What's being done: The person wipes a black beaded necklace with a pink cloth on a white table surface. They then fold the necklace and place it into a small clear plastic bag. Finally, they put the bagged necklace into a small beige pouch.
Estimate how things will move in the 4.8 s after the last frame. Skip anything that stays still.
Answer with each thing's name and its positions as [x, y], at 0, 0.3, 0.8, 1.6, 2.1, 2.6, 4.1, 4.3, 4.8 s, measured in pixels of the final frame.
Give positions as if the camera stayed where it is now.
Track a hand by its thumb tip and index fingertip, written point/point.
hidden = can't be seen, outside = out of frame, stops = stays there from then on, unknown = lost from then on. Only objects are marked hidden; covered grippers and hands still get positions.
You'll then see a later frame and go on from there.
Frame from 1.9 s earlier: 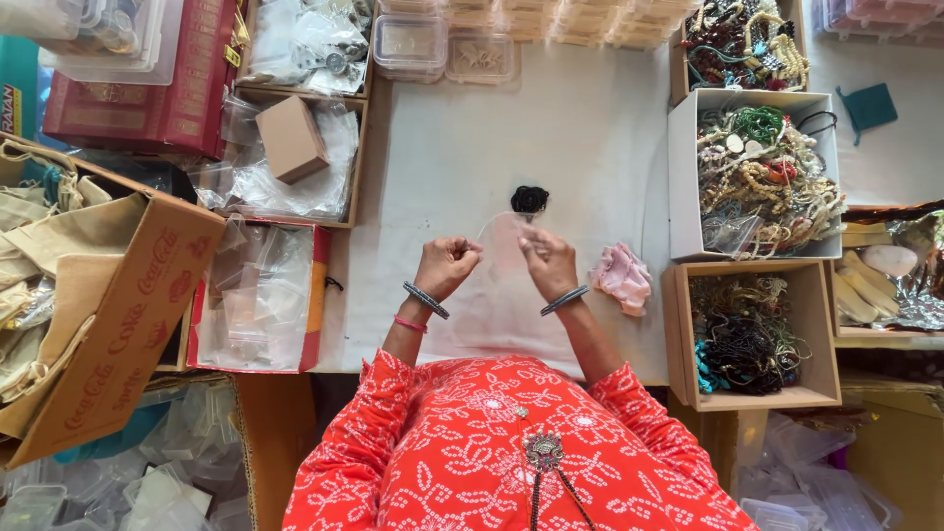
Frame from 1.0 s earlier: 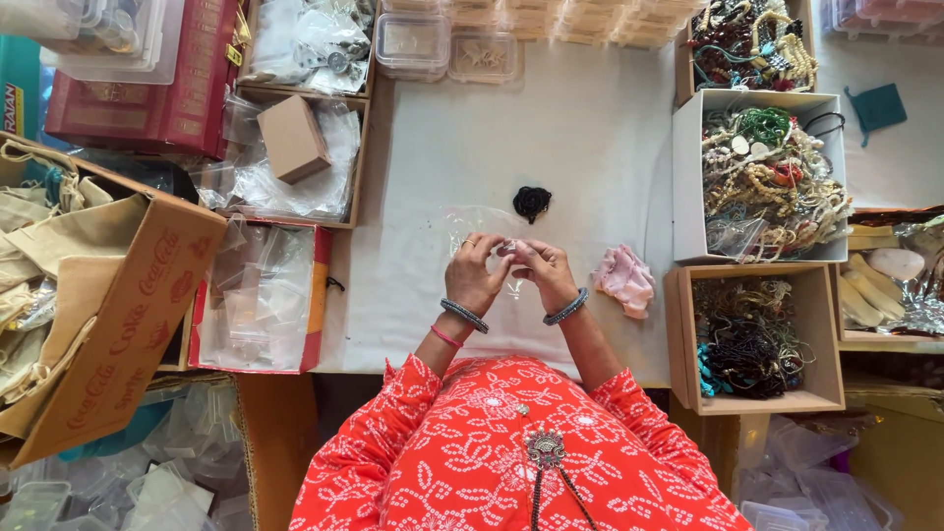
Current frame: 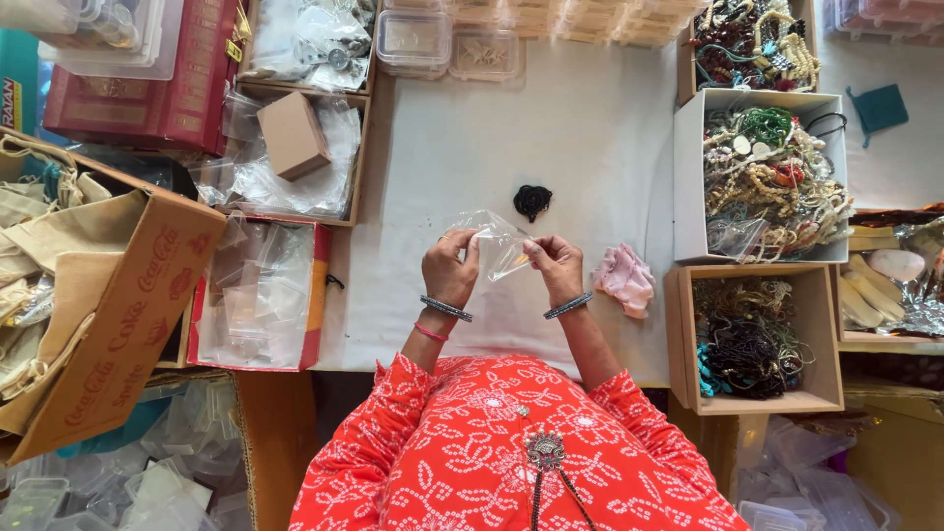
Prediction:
black beaded necklace: [533, 201] [533, 201] [533, 201] [533, 201] [533, 201] [533, 201] [531, 205] [524, 213] [529, 224]
small clear plastic bag: [491, 245] [479, 241] [485, 229] [502, 246] [497, 245] [483, 243] [470, 230] [471, 232] [465, 222]
left hand: [478, 237]/[479, 233] [488, 244]/[485, 240] [508, 254]/[507, 247] [468, 207]/[475, 200] [452, 206]/[465, 214] [454, 218]/[431, 193] [474, 227]/[470, 232] stops
right hand: [528, 243]/[528, 245] [532, 244]/[530, 231] [522, 247]/[504, 220] [507, 261]/[484, 233] [509, 252]/[492, 233] [513, 232]/[502, 228] [532, 202]/[549, 183] [528, 213]/[537, 199] [536, 227]/[541, 214]

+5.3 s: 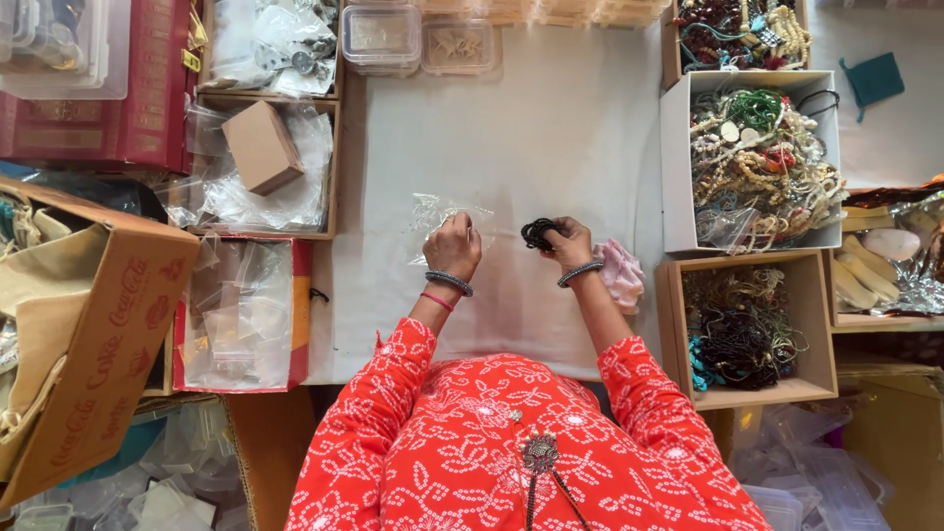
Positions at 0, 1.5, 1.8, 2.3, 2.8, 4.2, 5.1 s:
black beaded necklace: [541, 233] [454, 241] [459, 240] [474, 241] [492, 272] [490, 247] [494, 245]
small clear plastic bag: [447, 226] [468, 238] [465, 237] [475, 230] [500, 236] stops
left hand: [473, 228]/[468, 226] [485, 238]/[478, 247] [474, 228]/[477, 242] [424, 214]/[413, 207] [475, 249]/[495, 241] [464, 218]/[469, 217] [471, 225]/[467, 211]
right hand: [545, 229]/[546, 222] [500, 242]/[489, 235] [495, 261]/[521, 229] [492, 234]/[487, 231] [538, 222]/[532, 217] [533, 217]/[524, 216] [523, 224]/[529, 201]

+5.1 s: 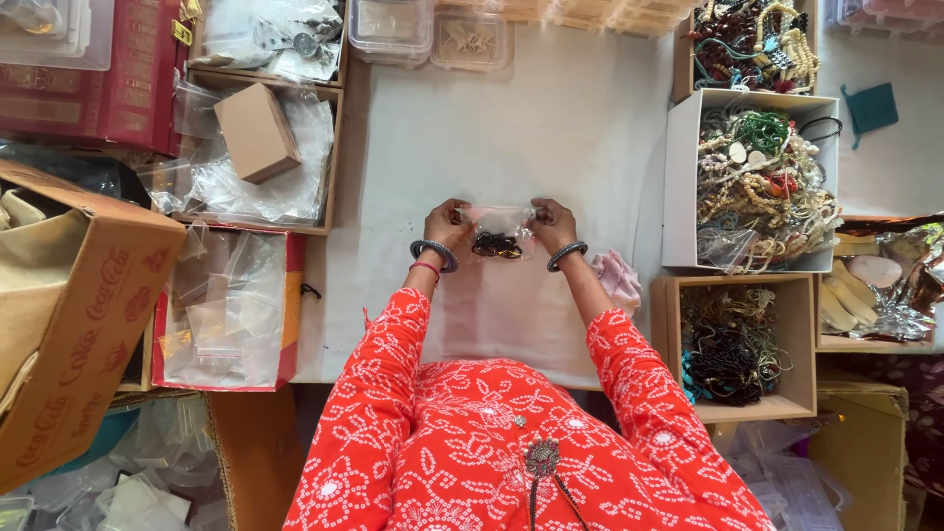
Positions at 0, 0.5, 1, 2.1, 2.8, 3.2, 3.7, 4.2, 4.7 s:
black beaded necklace: [496, 243] [497, 244] [498, 243] [491, 244] [491, 250] [495, 258] [496, 264] [489, 268] [527, 230]
small clear plastic bag: [497, 232] [498, 233] [499, 239] [492, 238] [494, 244] [500, 249] [501, 258] [492, 260] [529, 221]
left hand: [472, 221]/[468, 205] [466, 222]/[467, 219] [466, 226]/[468, 228] [475, 228]/[466, 223] [476, 235]/[476, 228] [480, 238]/[485, 239] [486, 246]/[489, 244] [467, 252]/[472, 251] [394, 308]/[401, 303]
right hand: [524, 222]/[531, 199] [520, 227]/[524, 206] [533, 230]/[527, 226] [498, 233]/[530, 195] [510, 243]/[515, 236] [516, 250]/[520, 234] [516, 255]/[511, 244] [507, 256]/[501, 246] [540, 220]/[544, 208]

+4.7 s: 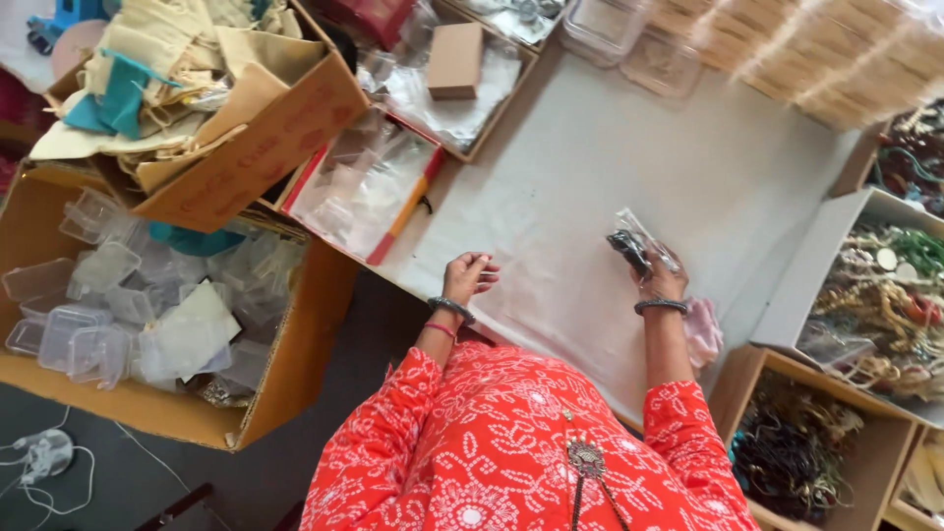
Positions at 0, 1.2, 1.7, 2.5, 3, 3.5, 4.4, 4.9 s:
small clear plastic bag: [636, 243] [645, 254] [643, 255] [640, 255] [643, 250] [645, 251] [658, 246] [658, 246]
small beige drawstring pouch: hidden [245, 67] [228, 7] [563, 206] [560, 203] [561, 207] [562, 215] [565, 216]
left hand: [484, 256]/[490, 256] [246, 66]/[220, 55] [205, 13]/[198, 8] [555, 227]/[555, 219] [572, 241]/[573, 227] [571, 230]/[565, 231] [580, 247]/[571, 237] [574, 233]/[566, 233]
right hand: [648, 246]/[655, 239] [663, 258]/[669, 258] [659, 260]/[662, 260] [655, 260]/[660, 260] [656, 268]/[686, 253] [645, 273]/[656, 255] [580, 259]/[582, 249] [588, 243]/[604, 245]

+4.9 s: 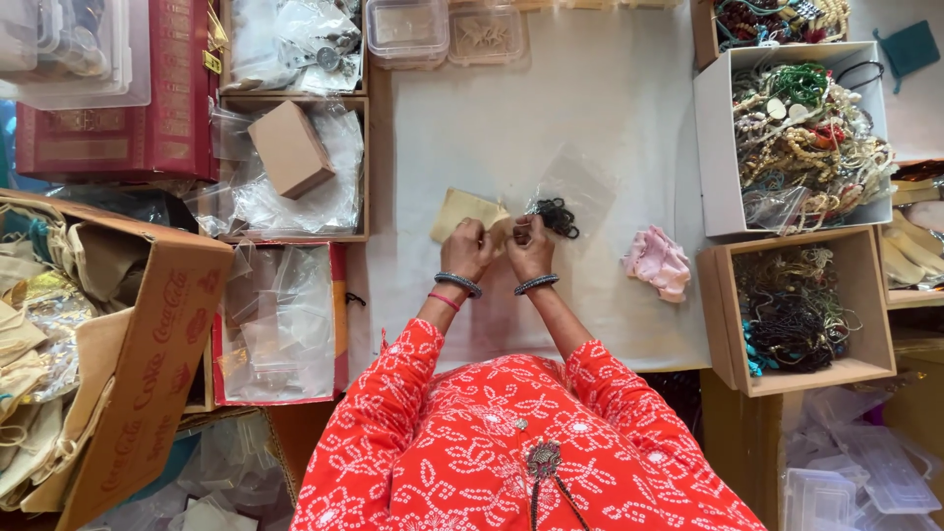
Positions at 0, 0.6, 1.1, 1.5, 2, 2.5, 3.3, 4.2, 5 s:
black beaded necklace: [555, 217] [555, 217] [555, 217] [554, 198] [555, 201] [560, 190] [563, 191] [565, 199] [573, 228]
small clear plastic bag: [566, 196] [566, 196] [561, 187] [563, 180] [563, 191] [563, 189] [562, 194] [561, 202] [574, 228]
small beige drawstring pouch: [470, 218] [468, 215] [473, 212] [483, 200] stops
left hand: [486, 232]/[479, 236] [481, 228]/[473, 232] [503, 230]/[498, 225] [532, 185]/[524, 164] [543, 165]/[547, 152] [549, 163]/[548, 153] [534, 174]/[540, 170] [540, 195]/[540, 161] [553, 218]/[556, 213]
right hand: [505, 231]/[520, 223] [502, 256]/[493, 242] [590, 183]/[609, 153] [591, 184]/[601, 170] [599, 186]/[608, 161] [600, 192]/[595, 180] [594, 197]/[590, 188] [582, 203]/[588, 197] [596, 229]/[594, 212]

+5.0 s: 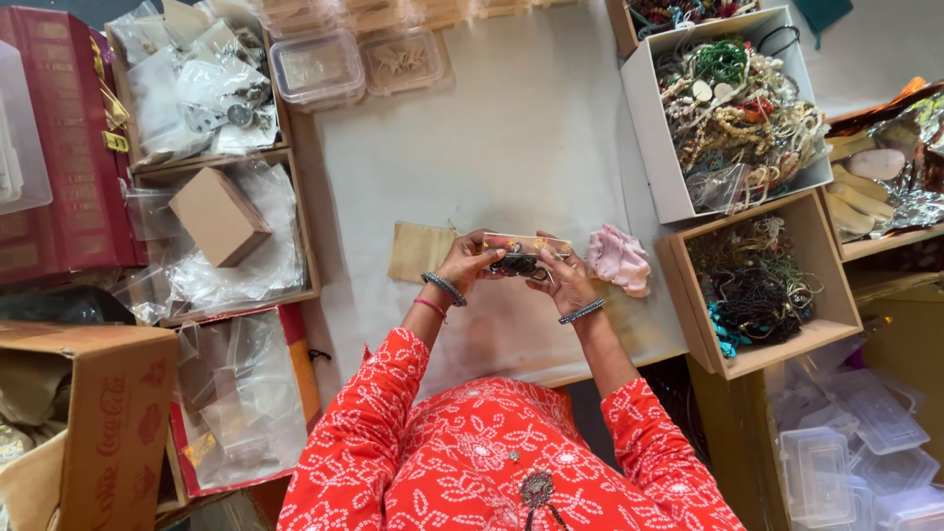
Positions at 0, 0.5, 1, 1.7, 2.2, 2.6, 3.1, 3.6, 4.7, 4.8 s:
black beaded necklace: [518, 264] [515, 279] [514, 282] [508, 286] [501, 293] [518, 273] [496, 263] [486, 265] [497, 278] [496, 278]
small clear plastic bag: [524, 255] [518, 269] [516, 270] [510, 275] [513, 285] [528, 272] [503, 262] [495, 264] stops
small beige drawstring pouch: [423, 252] [423, 252] [423, 252] [423, 252] [423, 252] [429, 249] [433, 251] [432, 251] [450, 251] [451, 248]
left hand: [501, 249]/[504, 241] [499, 268]/[497, 261] [496, 271]/[498, 259] [492, 267]/[498, 264] [495, 273]/[503, 269] [462, 256]/[460, 244] [465, 252]/[458, 253] [459, 248]/[455, 247] [468, 254]/[462, 256] [467, 253]/[461, 254]
right hand: [546, 253]/[541, 234] [543, 269]/[543, 250] [542, 264]/[547, 252] [539, 268]/[538, 261] [535, 266]/[526, 256] [543, 278]/[540, 264] [519, 273]/[521, 255] [506, 272]/[508, 257] [515, 279]/[512, 272] [517, 278]/[505, 259]

